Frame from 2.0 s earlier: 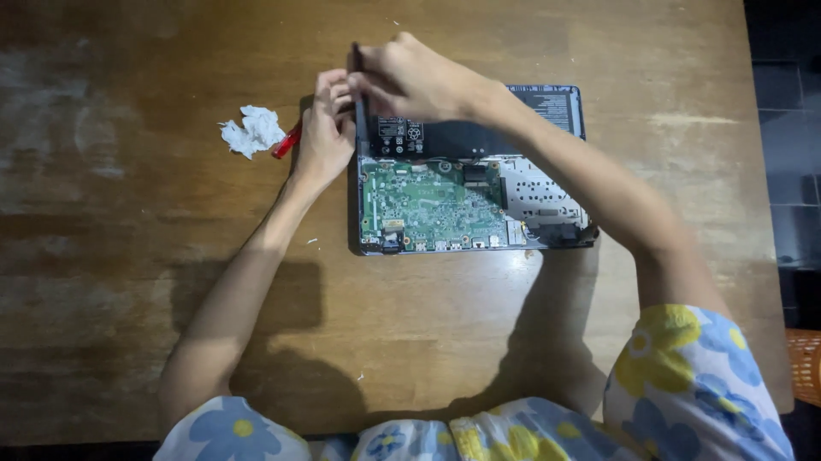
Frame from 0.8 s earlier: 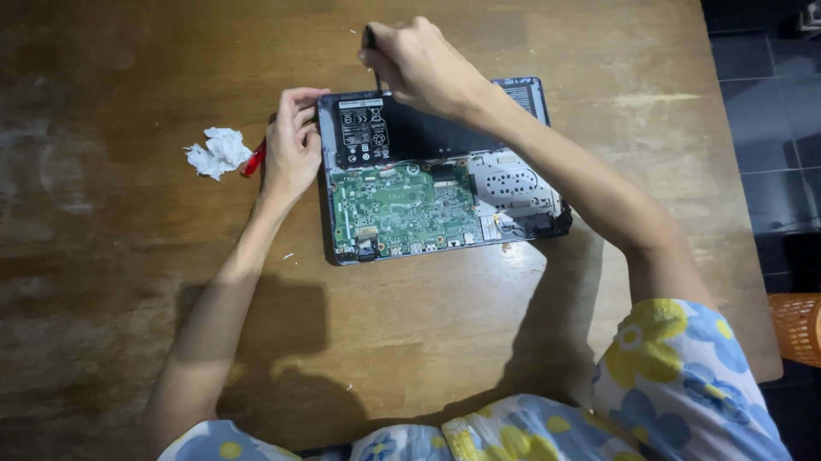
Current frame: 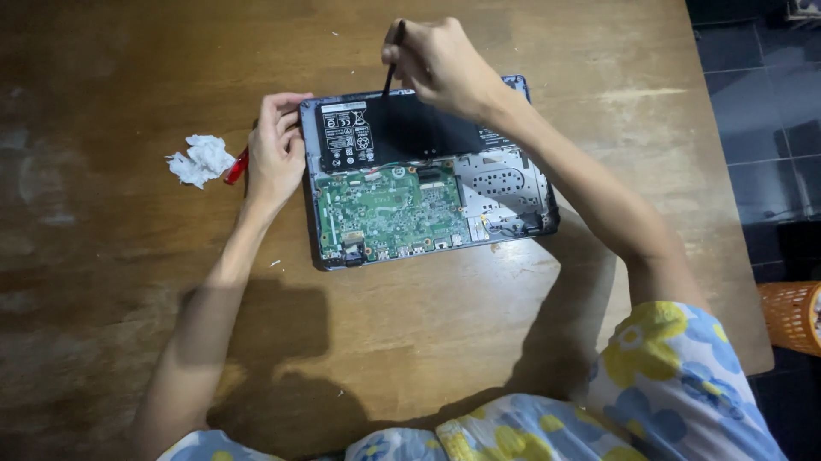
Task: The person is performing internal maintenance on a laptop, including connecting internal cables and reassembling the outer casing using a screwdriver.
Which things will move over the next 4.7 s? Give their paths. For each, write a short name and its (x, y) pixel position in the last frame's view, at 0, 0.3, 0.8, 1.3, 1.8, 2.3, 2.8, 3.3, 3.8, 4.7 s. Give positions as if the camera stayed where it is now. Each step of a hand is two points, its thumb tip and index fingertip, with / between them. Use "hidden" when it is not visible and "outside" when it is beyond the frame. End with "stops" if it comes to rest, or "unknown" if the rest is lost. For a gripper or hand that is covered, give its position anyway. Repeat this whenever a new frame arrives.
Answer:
thin black brush: (393, 59) (407, 58) (465, 50) (466, 51) (431, 58) (388, 69) (370, 85) (451, 61) (478, 64) (504, 54)
left hand: (296, 139)/(302, 100) (286, 131)/(300, 101) (473, 202)/(468, 149) stops
right hand: (393, 51)/(392, 65) (402, 49)/(408, 62) (466, 38)/(462, 57) (466, 42)/(467, 53) (429, 51)/(426, 61) (382, 60)/(388, 68) (366, 90)/(366, 86) (460, 39)/(458, 48) (473, 55)/(475, 66) (499, 42)/(503, 54)

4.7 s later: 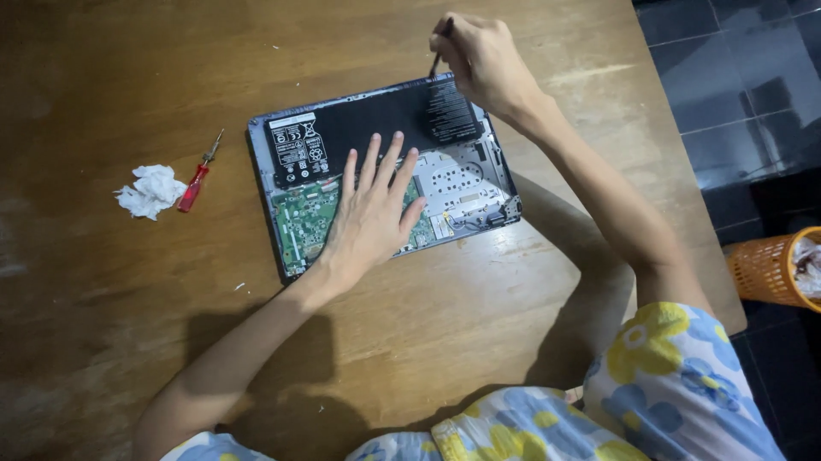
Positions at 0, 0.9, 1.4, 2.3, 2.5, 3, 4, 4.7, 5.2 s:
thin black brush: (440, 49) (470, 33) (475, 39) (484, 52) (488, 49) (491, 47) (491, 65) (497, 81) (504, 107)
right hand: (433, 37)/(440, 49) (468, 20)/(466, 33) (472, 22)/(474, 40) (483, 41)/(483, 56) (487, 41)/(483, 55) (490, 33)/(487, 53) (481, 44)/(488, 62) (486, 64)/(493, 91) (494, 88)/(497, 111)

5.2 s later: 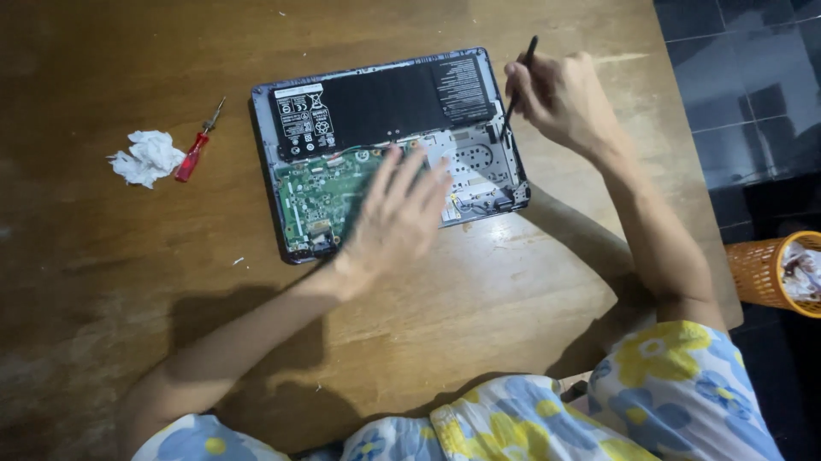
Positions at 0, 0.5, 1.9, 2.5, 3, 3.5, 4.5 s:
thin black brush: (518, 87) (513, 47) (465, 88) (464, 89) (485, 86) (549, 59) (543, 52)
crumpled white tissue: (146, 159) (146, 159) (201, 154) (375, 141) (384, 130) (478, 97) (491, 93)
left hand: (439, 200)/(453, 177) (445, 244)/(469, 216) (174, 160)/(193, 144) (361, 131)/(374, 131) (355, 123)/(386, 129) (460, 79)/(460, 95) (456, 76)/(465, 77)
right hand: (510, 67)/(510, 92) (520, 33)/(512, 50) (483, 104)/(463, 93) (485, 106)/(466, 97) (501, 102)/(477, 90) (563, 75)/(542, 56) (560, 68)/(540, 51)

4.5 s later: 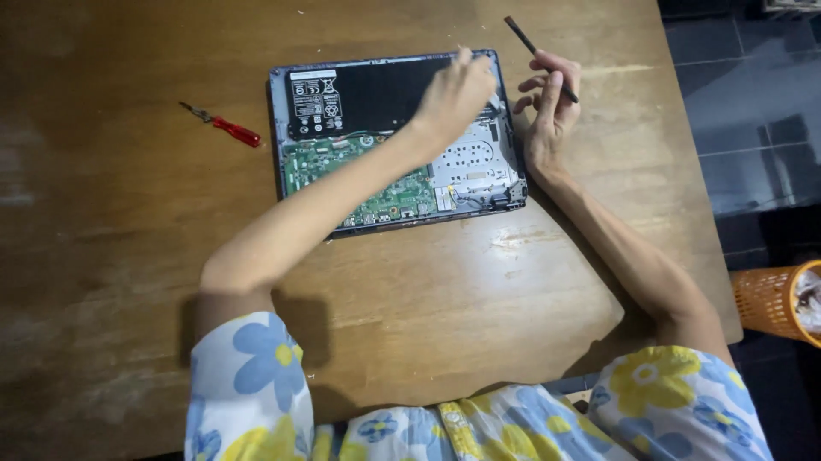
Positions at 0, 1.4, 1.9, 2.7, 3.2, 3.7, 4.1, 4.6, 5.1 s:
thin black brush: (540, 59) (533, 88) (533, 75) (526, 87) (522, 109) (513, 122) (515, 141) (505, 158) (490, 164)
crumpled white tissue: (491, 97) (201, 133) stops
left hand: (460, 80)/(469, 81) (248, 152)/(270, 140) (268, 154)/(284, 144) stops
right hand: (556, 75)/(538, 59) (539, 71)/(526, 92) (540, 58)/(526, 75) (527, 66)/(517, 85) (513, 92)/(517, 119) (501, 110)/(516, 140) (504, 137)/(520, 156) (498, 154)/(508, 165) (480, 170)/(490, 186)

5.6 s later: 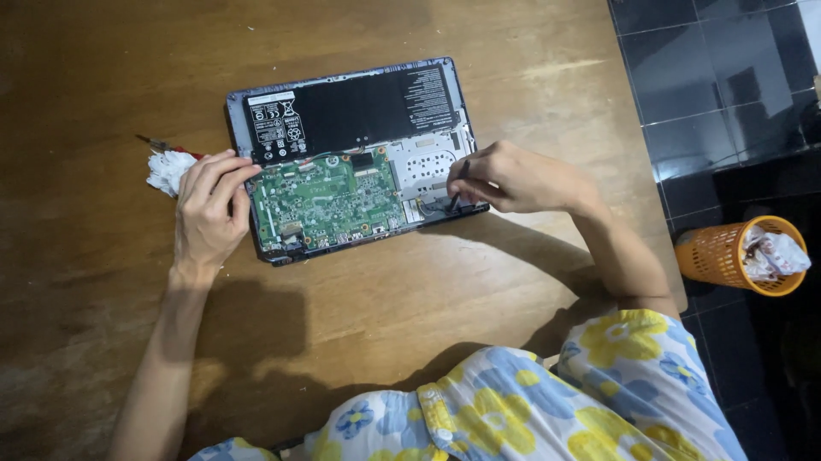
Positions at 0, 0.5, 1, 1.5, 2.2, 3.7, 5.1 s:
thin black brush: (459, 183) (453, 187) (457, 184) (452, 189) (444, 195) (448, 176) (451, 140)
right hand: (450, 189)/(463, 199) (444, 191)/(455, 202) (447, 192)/(463, 199) (441, 196)/(451, 202) (431, 204)/(450, 210) (439, 180)/(453, 191) (441, 138)/(450, 155)

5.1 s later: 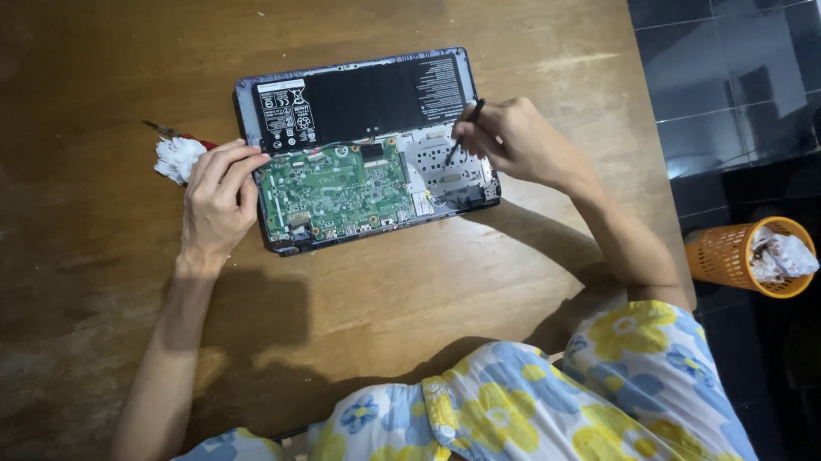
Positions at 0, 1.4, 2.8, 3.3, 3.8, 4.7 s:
thin black brush: (464, 132) (441, 143) (446, 133) (446, 127) (428, 125) (435, 122)
right hand: (455, 130)/(462, 148) (432, 146)/(440, 161) (442, 135)/(445, 148) (437, 130)/(440, 145) (420, 127)/(418, 137) (421, 127)/(426, 145)

